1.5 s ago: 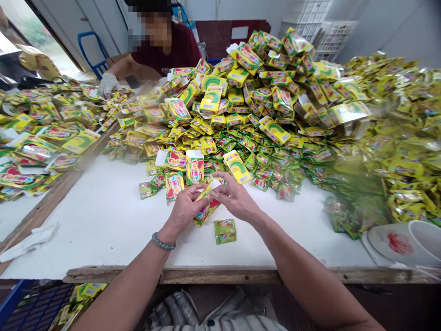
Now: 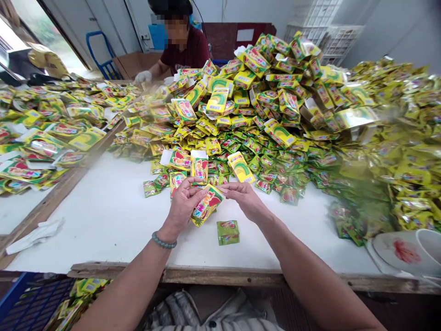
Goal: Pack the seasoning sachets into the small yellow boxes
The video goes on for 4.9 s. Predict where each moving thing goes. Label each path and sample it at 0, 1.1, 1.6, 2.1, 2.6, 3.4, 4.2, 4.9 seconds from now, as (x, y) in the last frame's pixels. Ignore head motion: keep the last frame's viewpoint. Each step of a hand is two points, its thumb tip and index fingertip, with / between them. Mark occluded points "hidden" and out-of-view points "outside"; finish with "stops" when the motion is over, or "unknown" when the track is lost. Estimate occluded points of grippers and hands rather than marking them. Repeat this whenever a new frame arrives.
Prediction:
small yellow box: (240, 168) (214, 184) (205, 191) (198, 196) (205, 207) hidden (201, 206) (207, 213)
green seasoning sachet: (228, 232) (228, 232) (228, 232) (228, 232) (228, 232) (228, 232) (226, 195) (222, 195)
left hand: (211, 189)/(202, 181) (164, 234)/(165, 221) (216, 186)/(210, 180) (205, 187)/(201, 182) (214, 196)/(211, 185) unknown
right hand: (219, 191)/(212, 191) (212, 192)/(211, 184) (212, 144)/(214, 150) (230, 144)/(222, 140) (232, 177)/(231, 175) (223, 197)/(225, 192) (228, 194)/(229, 192) (223, 192)/(224, 192)

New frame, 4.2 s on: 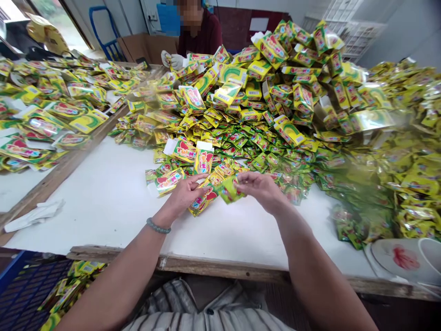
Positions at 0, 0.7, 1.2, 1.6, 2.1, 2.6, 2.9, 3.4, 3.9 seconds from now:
small yellow box: (203, 199) (208, 205) (209, 203) (207, 203) (213, 189) (211, 195) (211, 199) (209, 203) (211, 202)
left hand: (213, 188)/(210, 176) (221, 194)/(218, 182) (219, 193)/(217, 180) (220, 190)/(216, 181) (218, 184)/(211, 168) (217, 184)/(212, 175) (216, 183)/(206, 175) (216, 185)/(208, 178) (217, 185)/(209, 179)
right hand: (231, 188)/(232, 186) (225, 186)/(227, 186) (221, 183)/(225, 183) (219, 190)/(214, 181) (226, 177)/(229, 172) unknown

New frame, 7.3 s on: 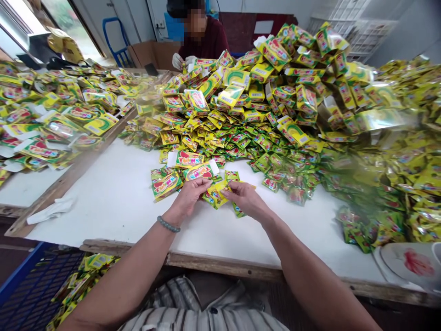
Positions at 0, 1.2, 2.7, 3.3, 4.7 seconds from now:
small yellow box: (200, 172) (209, 184) (216, 198) (213, 196) (208, 198)
yellow seasoning sachet: (216, 194) (232, 188) (234, 177) (229, 178) hidden
left hand: (216, 182)/(213, 186) (215, 196)/(204, 181) (224, 194)/(223, 186) (221, 189)/(218, 180) (220, 186)/(218, 182)
right hand: (220, 191)/(231, 199) (232, 189)/(235, 190) (229, 179)/(237, 185) (229, 181)/(232, 181) (216, 192)/(216, 188)

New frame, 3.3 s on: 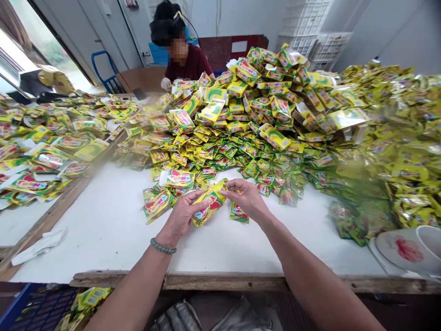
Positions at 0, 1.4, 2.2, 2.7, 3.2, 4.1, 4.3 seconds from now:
left hand: (212, 201)/(209, 191) (211, 198)/(209, 194) (210, 196)/(209, 194) (210, 195)/(203, 181) (212, 199)/(204, 189) (213, 201)/(204, 189) (207, 198)/(200, 188)
right hand: (220, 191)/(223, 191) (208, 204)/(208, 200) (208, 200)/(213, 209) (222, 187)/(221, 180) unknown

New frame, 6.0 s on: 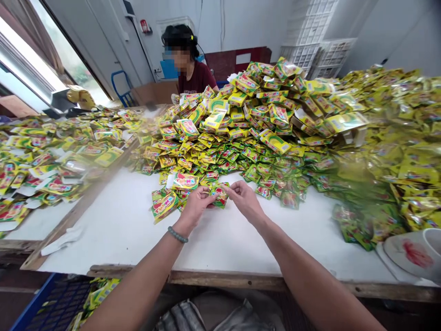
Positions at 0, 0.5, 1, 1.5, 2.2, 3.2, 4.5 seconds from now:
small yellow box: (185, 182) (185, 182) (185, 182) (185, 182) hidden (216, 210) (212, 215)
green seasoning sachet: (218, 196) (219, 199) (220, 205) (228, 188) (221, 203) (226, 208) (226, 208)
green seasoning sachet: hidden hidden hidden hidden hidden (236, 181) (221, 191)
left hand: (223, 195)/(215, 192) (219, 192)/(217, 192) (224, 199)/(219, 195) (202, 185)/(199, 187) (204, 196)/(205, 196) (220, 202)/(216, 195) (218, 200)/(222, 194)
right hand: (220, 189)/(228, 192) (220, 192)/(224, 191) (221, 193)/(222, 193) (219, 187)/(226, 196) (217, 202)/(220, 201) (229, 180)/(229, 181) (220, 188)/(226, 194)

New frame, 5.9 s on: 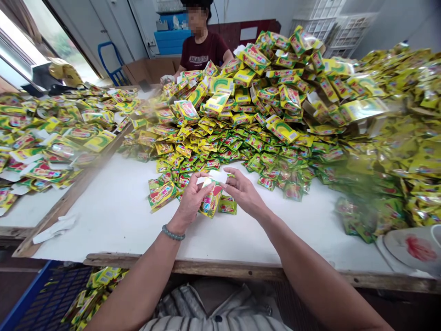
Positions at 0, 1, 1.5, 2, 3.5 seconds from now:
small yellow box: (162, 195) (162, 195) (162, 195) (162, 195) outside
small yellow box: (211, 198) (209, 200) (203, 205) hidden hidden
green seasoning sachet: (228, 205) (228, 205) (228, 205) (221, 210) (228, 193)
left hand: (216, 184)/(207, 177) (213, 184)/(203, 177) (211, 185)/(208, 181) (130, 237)/(129, 225) (72, 291)/(67, 254)

